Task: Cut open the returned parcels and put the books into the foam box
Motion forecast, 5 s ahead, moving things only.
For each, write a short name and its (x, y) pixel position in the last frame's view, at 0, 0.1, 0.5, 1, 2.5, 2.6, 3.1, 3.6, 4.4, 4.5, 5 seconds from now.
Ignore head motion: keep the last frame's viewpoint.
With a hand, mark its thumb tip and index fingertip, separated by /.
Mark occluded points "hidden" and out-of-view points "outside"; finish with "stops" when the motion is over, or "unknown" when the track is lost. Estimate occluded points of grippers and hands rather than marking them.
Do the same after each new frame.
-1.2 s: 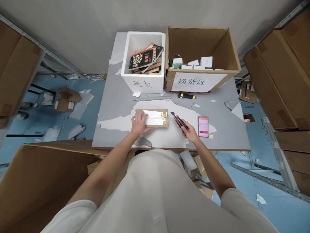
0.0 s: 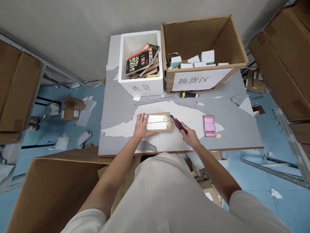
small taped cardboard parcel: (156, 122) (157, 122) (157, 122) (158, 121) (156, 127) (156, 129) (156, 127) (157, 128) (157, 129) (157, 129) (154, 128)
red and black utility knife: (178, 124) (178, 124) (181, 129) (190, 131) (177, 127) (177, 120) (181, 131) (179, 131) (181, 142) (183, 141) (180, 127)
left hand: (156, 134)/(149, 115) (156, 134)/(149, 115) (156, 132)/(148, 115) (152, 125)/(147, 113) (143, 123)/(142, 121) (141, 130)/(140, 129) (152, 138)/(150, 120) (157, 139)/(152, 120) (158, 138)/(151, 121) (158, 139)/(152, 121) (151, 142)/(136, 124)
right hand: (181, 131)/(180, 122) (181, 130)/(180, 121) (185, 135)/(181, 125) (190, 136)/(189, 131) (177, 130)/(176, 129) (175, 124)/(175, 122) (183, 137)/(183, 128) (181, 137)/(181, 128) (185, 146)/(179, 138) (189, 145)/(184, 137) (176, 137)/(179, 130)

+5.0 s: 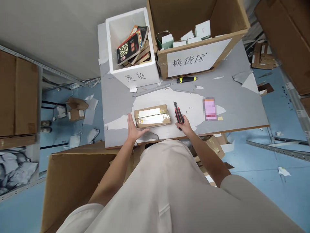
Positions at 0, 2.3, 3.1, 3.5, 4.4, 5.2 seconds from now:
small taped cardboard parcel: (152, 116) (156, 109) (156, 111) (155, 110) (158, 110) (159, 110)
red and black utility knife: (178, 113) (174, 94) (148, 111) (155, 108) (184, 111) (185, 122)
left hand: (150, 130)/(134, 114) (157, 123)/(154, 115) (157, 126)/(158, 118) (156, 125)/(158, 118) (157, 121)/(150, 105) (156, 122)/(150, 103)
right hand: (175, 123)/(178, 117) (171, 101)/(175, 101) (154, 113)/(147, 109) (163, 109)/(153, 108) (186, 115)/(186, 108) (187, 125)/(184, 118)

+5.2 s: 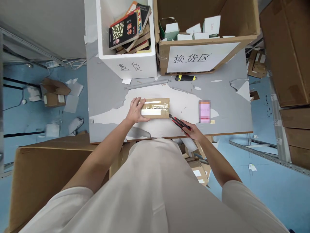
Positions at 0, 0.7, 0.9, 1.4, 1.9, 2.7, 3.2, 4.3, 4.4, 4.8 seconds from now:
small taped cardboard parcel: (154, 108) (151, 109) (151, 108) (152, 113) (155, 112) (151, 111) (151, 113) (151, 113) stops
red and black utility knife: (180, 124) (174, 110) (171, 97) (170, 102) (173, 122) (175, 105) (177, 115) (180, 129) (183, 128) (185, 117)
left hand: (150, 121)/(146, 100) (137, 105)/(141, 101) (138, 115)/(139, 112) (148, 126)/(140, 115) (145, 100)/(144, 94) (142, 124)/(139, 103) (147, 129)/(142, 105) (147, 125)/(140, 103) (147, 125)/(140, 103) (147, 126)/(140, 111)
right hand: (182, 128)/(180, 120) (174, 112)/(174, 110) (171, 99)/(171, 99) (169, 105)/(170, 105) (174, 125)/(173, 123) (175, 110)/(175, 107) (178, 120)/(178, 110) (182, 134)/(180, 126) (186, 132)/(185, 123) (184, 125)/(187, 117)

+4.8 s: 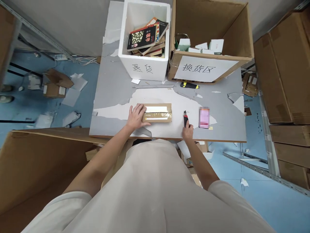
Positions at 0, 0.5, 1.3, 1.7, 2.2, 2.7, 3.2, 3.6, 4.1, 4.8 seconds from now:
small taped cardboard parcel: (156, 113) (152, 114) (152, 112) (149, 115) (148, 118) (147, 118) (146, 118) (146, 115) (148, 113) (148, 112)
red and black utility knife: (186, 120) (184, 128) stops
green checkered book: hidden hidden (153, 114) (153, 114) (153, 114) (153, 114) (151, 113) (150, 113) (151, 108) (152, 111)
white foam wrapping sheet: hidden hidden (153, 114) (153, 114) (153, 114) (153, 114) (150, 113) (149, 113) (149, 108) (150, 111)
left hand: (151, 123)/(146, 108) (146, 122)/(147, 118) (144, 128)/(146, 128) (147, 123)/(146, 112) (145, 123)/(151, 116) (143, 126)/(137, 109) (146, 128)/(137, 109) (145, 128)/(138, 108) (145, 125)/(138, 108) (146, 125)/(139, 107)
right hand: (185, 127)/(188, 121) (169, 110)/(167, 102) (167, 95)/(166, 94) (160, 114)/(158, 111) (167, 118)/(164, 114) (172, 120)/(171, 110) (160, 122)/(158, 113) (160, 118)/(156, 112) (162, 106)/(159, 104) (165, 113)/(161, 111)

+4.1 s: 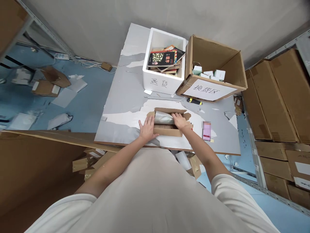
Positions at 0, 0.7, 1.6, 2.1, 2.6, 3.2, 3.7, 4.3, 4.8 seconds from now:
small taped cardboard parcel: (169, 123) (169, 122) (186, 122) stops
green checkered book: (166, 118) (166, 121) (169, 108) (146, 114) (156, 119) (166, 117) (162, 122) (162, 115) (165, 117)
white foam wrapping sheet: (165, 118) (165, 121) (169, 111) (145, 125) (146, 128) (123, 125) (120, 127) stops
left hand: (158, 134)/(154, 117) (159, 134)/(154, 117) (170, 143)/(170, 117) (141, 126)/(139, 112) (134, 121)/(135, 115) (136, 126)/(124, 113) (146, 129)/(148, 123) (129, 123)/(148, 120) (147, 129)/(148, 125)
right hand: (175, 118)/(171, 116) (176, 124)/(172, 122) (185, 122)/(179, 113) (182, 125)/(180, 114) (169, 116)/(169, 110) (179, 117)/(179, 112) (185, 109)/(181, 102) (181, 106)/(179, 107) (188, 102)/(181, 101)

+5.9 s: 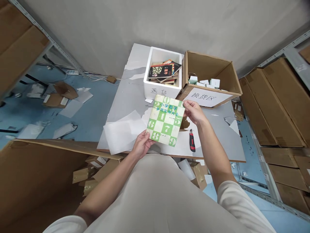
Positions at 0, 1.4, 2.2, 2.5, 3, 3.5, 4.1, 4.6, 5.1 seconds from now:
small taped cardboard parcel: (185, 124) (185, 124) (175, 121) (200, 148) (231, 219) (220, 201) hidden hidden hidden
green checkered book: (166, 120) (162, 69) (162, 69) (162, 69) (162, 69) (162, 69) (162, 69) hidden hidden
white foam wrapping sheet: (124, 132) (125, 130) (151, 136) (169, 132) (216, 176) (209, 182) hidden hidden hidden
left hand: (151, 133)/(154, 130) (126, 139)/(124, 136) (158, 133)/(156, 130) (176, 144)/(171, 137) (216, 194)/(215, 187) (189, 156)/(186, 149) (122, 161)/(119, 154) (88, 210)/(82, 210) (94, 197)/(92, 199)
right hand: (183, 102)/(181, 106) (190, 86)/(193, 78) (182, 135)/(183, 132) (200, 168)/(207, 157) outside (215, 181)/(213, 176) (168, 137)/(167, 132) (93, 171)/(91, 170) (108, 165)/(109, 163)

